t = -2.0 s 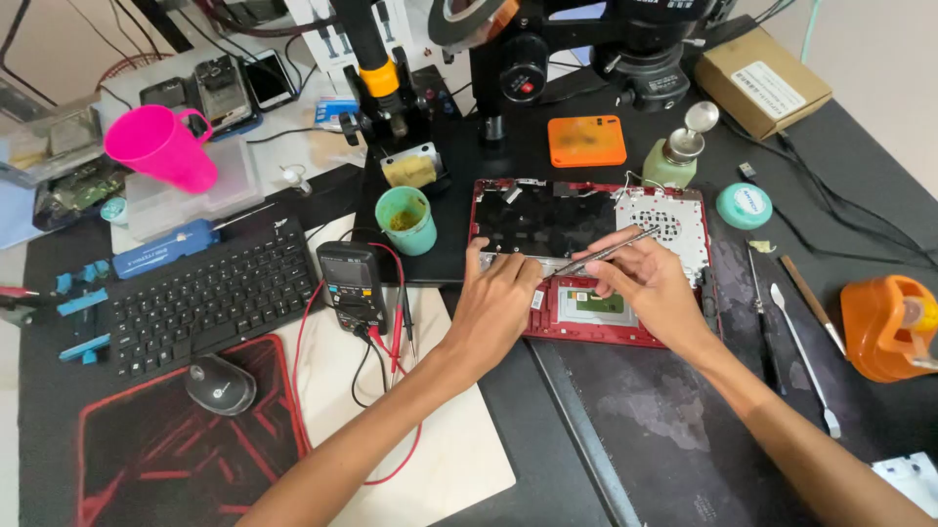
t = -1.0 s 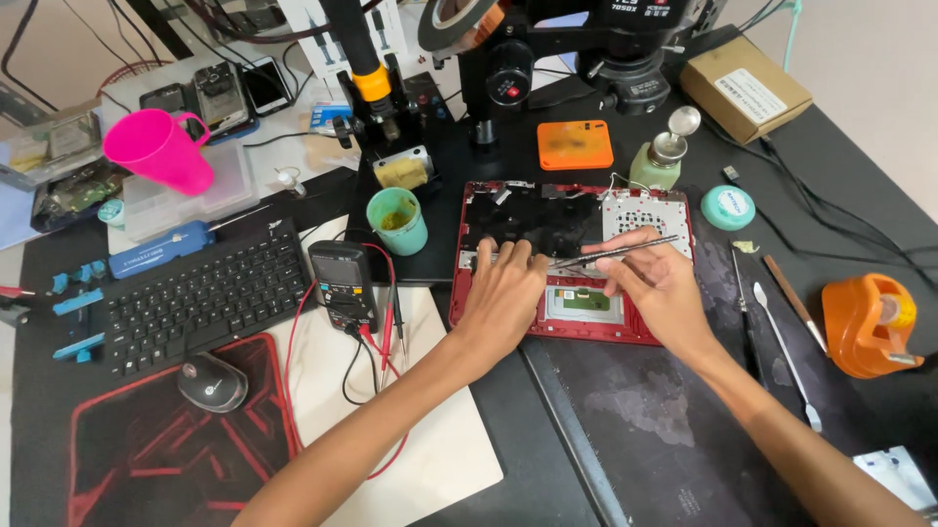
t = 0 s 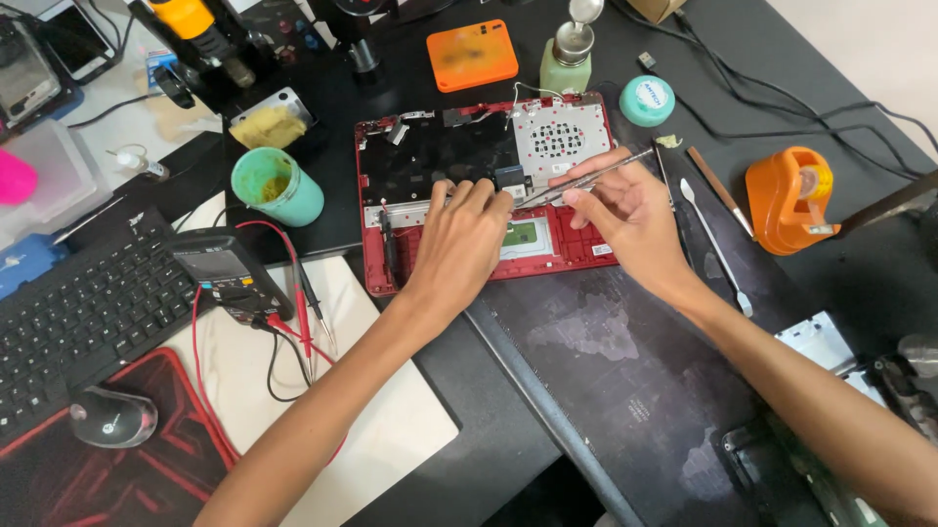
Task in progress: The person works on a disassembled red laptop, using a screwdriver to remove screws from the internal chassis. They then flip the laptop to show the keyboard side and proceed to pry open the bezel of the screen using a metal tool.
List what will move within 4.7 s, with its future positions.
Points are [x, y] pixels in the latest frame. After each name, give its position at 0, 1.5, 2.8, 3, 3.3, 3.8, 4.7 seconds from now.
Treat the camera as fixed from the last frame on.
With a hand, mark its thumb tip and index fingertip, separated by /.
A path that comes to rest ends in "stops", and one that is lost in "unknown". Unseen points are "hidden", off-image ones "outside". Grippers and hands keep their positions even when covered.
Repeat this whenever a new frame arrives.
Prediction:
metal tweezers: [586, 179] [608, 169] [671, 189] [669, 189] [674, 186] [678, 186] [607, 191]
black wired laptop speaker: [388, 246] [388, 246] [388, 246] [388, 246] [388, 246] [388, 246] [400, 209]
black wired laptop speaker: [643, 220] [643, 220] [643, 220] [643, 220] [643, 220] [643, 220] [590, 212]
left hand: [494, 220]/[501, 208] [502, 214]/[517, 193] [559, 223]/[578, 203] [574, 218]/[580, 210] [588, 215]/[590, 208] [552, 218]/[540, 212] [395, 252]/[405, 197]
right hand: [572, 195]/[573, 175] [592, 184]/[600, 169] [648, 205]/[654, 186] [645, 205]/[651, 190] [654, 201]/[662, 182] [674, 209]/[657, 205] [605, 206]/[620, 175]

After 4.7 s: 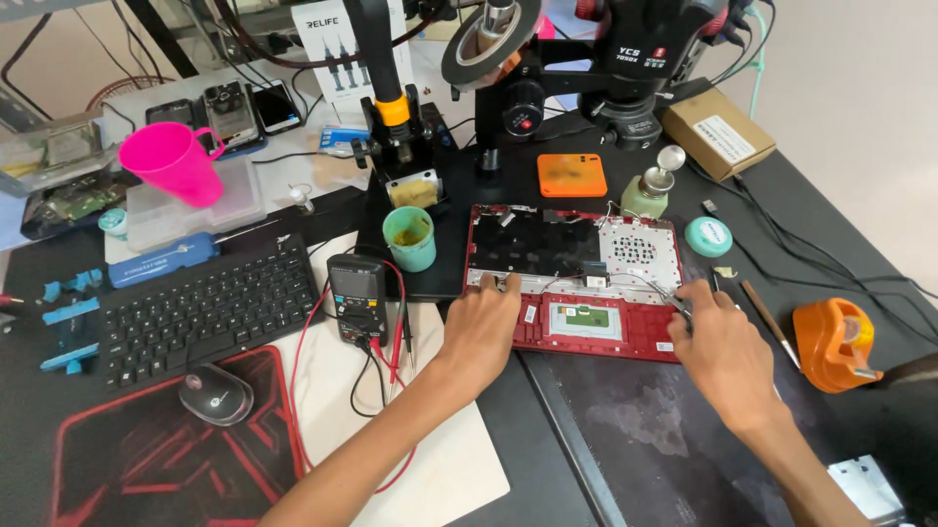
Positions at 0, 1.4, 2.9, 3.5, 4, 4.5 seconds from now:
metal tweezers: [677, 306] [687, 306] [710, 310] [648, 330] [632, 347] [629, 353]
black wired laptop speaker: [500, 288] [533, 299] [548, 302] [569, 323] stops
black wired laptop speaker: [689, 319] [685, 320] [693, 317] [607, 325] [589, 327] [588, 330]
left hand: [486, 324]/[504, 280] [537, 319]/[530, 278] [550, 321]/[546, 277] [569, 330]/[572, 299] [577, 339]/[573, 319] [574, 339]/[570, 321]
right hand: [675, 318]/[689, 295] [669, 327]/[696, 304] [685, 325]/[715, 326] [611, 345]/[616, 313] [596, 357]/[603, 330] [594, 357]/[600, 332]

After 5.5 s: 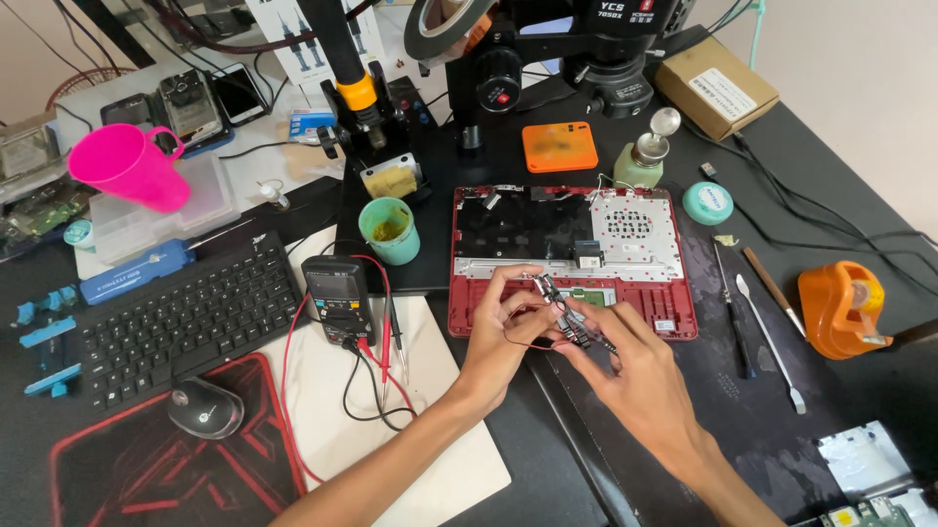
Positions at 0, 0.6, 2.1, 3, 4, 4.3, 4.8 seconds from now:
metal tweezers: [594, 335] [606, 332] [757, 343] outside [730, 237] [689, 292] [689, 292]
black wired laptop speaker: [557, 305] [559, 308] [641, 350] hidden hidden hidden hidden
black wired laptop speaker: [575, 326] [572, 317] [661, 355] hidden hidden hidden hidden
left hand: [557, 308]/[542, 272] [562, 312]/[548, 272] [642, 366]/[641, 322] [700, 403]/[706, 370] [657, 408]/[667, 379] [580, 304]/[583, 277] [491, 264]/[472, 232]
right hand: [565, 350]/[573, 298] [581, 334]/[581, 299] [684, 383]/[681, 344] [835, 408]/[851, 390] [689, 260]/[698, 237] [679, 267]/[687, 245] [659, 237]/[675, 234]

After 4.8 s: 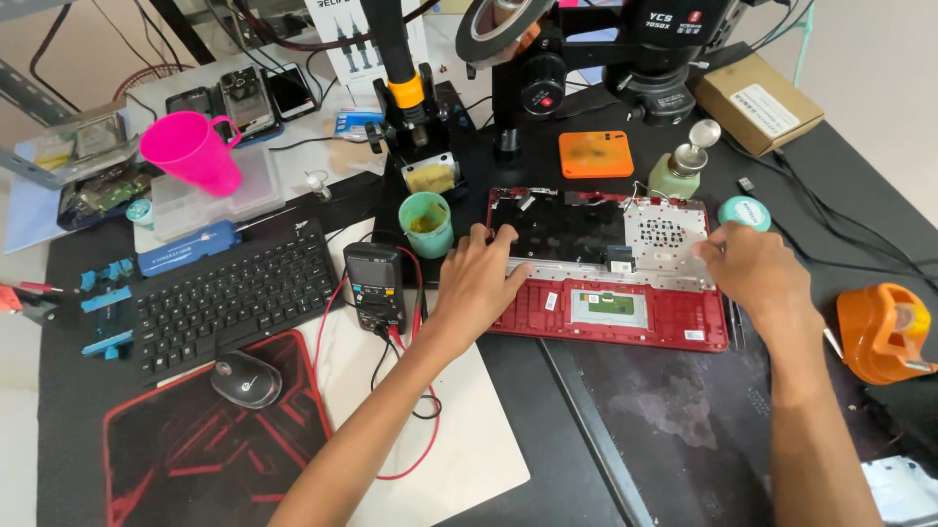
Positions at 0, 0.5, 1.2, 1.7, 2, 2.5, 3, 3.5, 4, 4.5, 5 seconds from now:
red laptop chassis: [604, 266] [592, 260] [591, 273] [592, 276] [590, 281] [587, 286] [577, 289] [580, 298] [592, 302] [592, 286] [575, 305]
left hand: [525, 267]/[508, 235] [493, 255]/[495, 230] [482, 267]/[500, 236] [478, 276]/[499, 242] [473, 276]/[491, 237] [466, 285]/[489, 235] [457, 282]/[485, 236] [495, 289]/[494, 264] [515, 297]/[508, 268] [582, 388]/[597, 385] [527, 354]/[535, 339]
right hand: [698, 249]/[715, 247] [695, 256]/[709, 237] [693, 297]/[718, 275] [697, 296]/[719, 275] [699, 295]/[720, 270] [695, 297]/[711, 266] [682, 300]/[701, 273] [683, 303]/[701, 273] [695, 302]/[706, 275] [695, 292]/[711, 265] [698, 309]/[727, 276]

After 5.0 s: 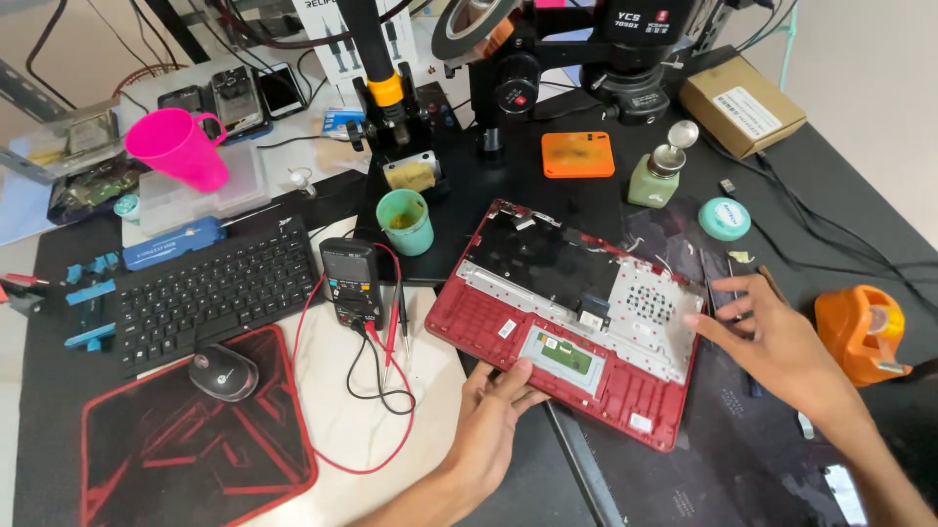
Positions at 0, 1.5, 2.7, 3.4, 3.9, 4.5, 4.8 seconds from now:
red laptop chassis: [572, 315] [603, 307] [577, 271] [562, 268] [565, 274] [569, 275] [571, 277]
black screwdriver with blue cap: [741, 362] [741, 362] [741, 362] [798, 296] [563, 250] [457, 258] [455, 261]
left hand: [523, 362]/[532, 347] [618, 241]/[621, 229] [501, 356]/[489, 317] [467, 332]/[455, 301] [464, 339]/[454, 301] [458, 336]/[466, 301] [465, 330]/[476, 314]
right hand: [695, 322]/[725, 290] [611, 387]/[578, 400] [750, 382]/[777, 363] [820, 361]/[837, 349] [647, 236]/[656, 225] [480, 266]/[504, 223] [478, 270]/[502, 227]

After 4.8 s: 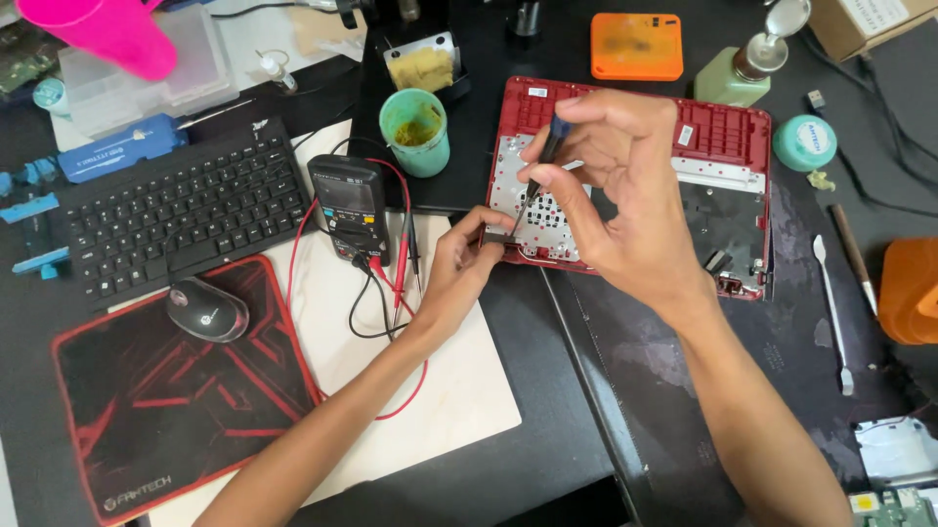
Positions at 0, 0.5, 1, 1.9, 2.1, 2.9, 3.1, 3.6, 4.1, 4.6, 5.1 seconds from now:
red laptop chassis: [633, 187] [642, 189] [653, 194] [651, 192] [654, 190] [642, 175] [639, 180] [641, 178] stops
black screwdriver with blue cap: [541, 167] [542, 180] [541, 188] [550, 186] [551, 186] [539, 188] [541, 184] [529, 172] [538, 180] [543, 184] [543, 190]
left hand: [500, 248]/[513, 229] [512, 239]/[515, 234] [516, 240]/[522, 236] [515, 243]/[520, 228] [513, 241]/[520, 223] [506, 232]/[516, 227] stops
right hand: [538, 178]/[581, 118] [535, 186]/[575, 124] [548, 181]/[565, 151] [556, 174]/[576, 136] [533, 199]/[575, 157] [546, 182]/[567, 150] [529, 188]/[575, 144] [518, 177]/[541, 134] [543, 191]/[568, 152] [537, 197]/[569, 152] [545, 192]/[572, 153]

